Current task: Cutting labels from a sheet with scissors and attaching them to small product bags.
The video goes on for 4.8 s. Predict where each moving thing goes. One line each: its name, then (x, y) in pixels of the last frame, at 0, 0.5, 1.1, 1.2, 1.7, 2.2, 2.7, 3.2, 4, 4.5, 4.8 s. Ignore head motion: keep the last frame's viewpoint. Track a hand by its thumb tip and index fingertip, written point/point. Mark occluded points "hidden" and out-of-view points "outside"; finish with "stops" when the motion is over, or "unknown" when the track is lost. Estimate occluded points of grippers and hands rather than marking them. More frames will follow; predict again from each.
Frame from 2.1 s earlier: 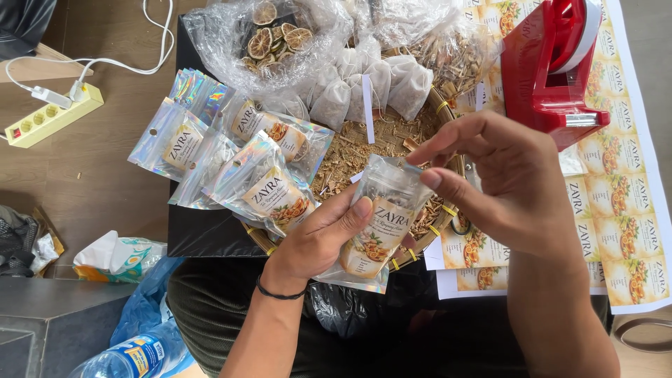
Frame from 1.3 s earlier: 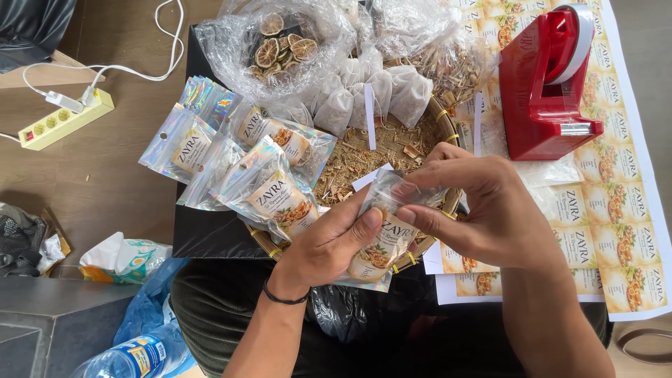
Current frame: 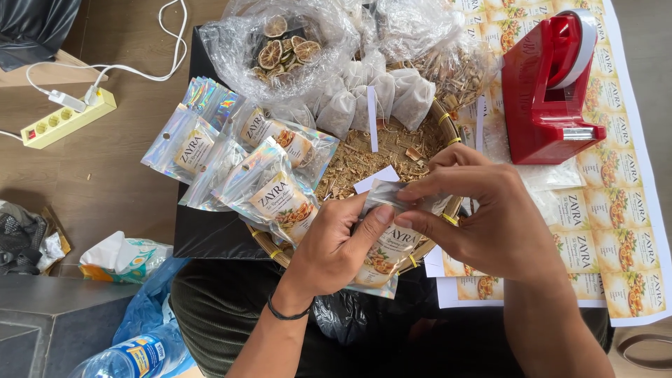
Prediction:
left hand: (390, 213)/(395, 229) (393, 213)/(404, 220) (380, 208)/(377, 233) (380, 208)/(377, 233) (385, 207)/(397, 212) (385, 207)/(398, 212) (375, 203)/(385, 217) (371, 203)/(380, 221) (384, 214)/(395, 217) (386, 211)/(390, 222) (387, 214)/(390, 228)
right hand: (398, 227)/(400, 201) (404, 216)/(404, 203) (411, 223)/(416, 195) (413, 220)/(416, 197) (410, 224)/(410, 177) (407, 222)/(403, 184) (402, 217)/(428, 175) (404, 209)/(453, 131) (407, 209)/(412, 206) (406, 214)/(412, 212) (405, 216)/(412, 213)

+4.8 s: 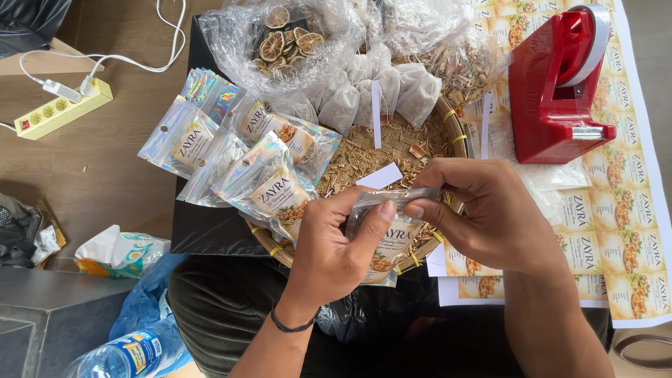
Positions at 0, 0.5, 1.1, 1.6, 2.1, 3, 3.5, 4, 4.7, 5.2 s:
filled holographic ZAYRA pouch: (388, 233) (389, 233) (390, 232) (383, 230) (383, 232) (338, 206) (329, 125) (258, 123) (319, 146) (319, 145)
left hand: (391, 210)/(394, 224) (389, 212)/(396, 220) (391, 212)/(399, 214) (383, 202)/(389, 219) (371, 201)/(373, 226) (242, 195)/(274, 248) (148, 301)/(166, 305) (191, 223)/(179, 221) (182, 212)/(199, 223) (193, 207)/(206, 218)
right hand: (409, 212)/(416, 210) (412, 212)/(416, 209) (412, 210)/(418, 213) (405, 207)/(412, 216) (410, 206)/(410, 210) (332, 250)/(323, 176) (311, 160)/(308, 117) (264, 141)/(265, 133) (462, 189)/(461, 175) (315, 179)/(338, 128)

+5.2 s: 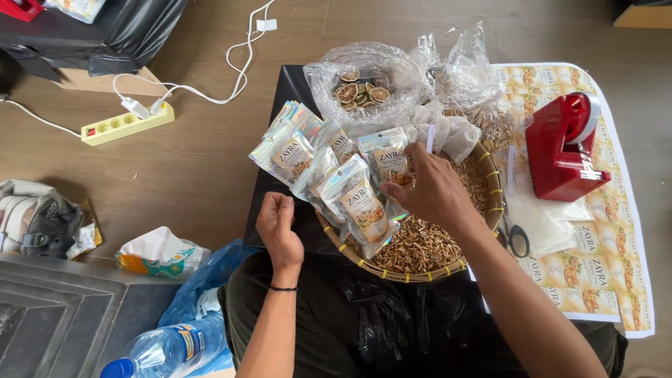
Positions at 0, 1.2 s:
filled holographic ZAYRA pouch: (390, 165) (375, 163)
left hand: (288, 200)/(293, 210) (309, 207)/(293, 192)
right hand: (388, 188)/(406, 153) (438, 194)/(432, 170)

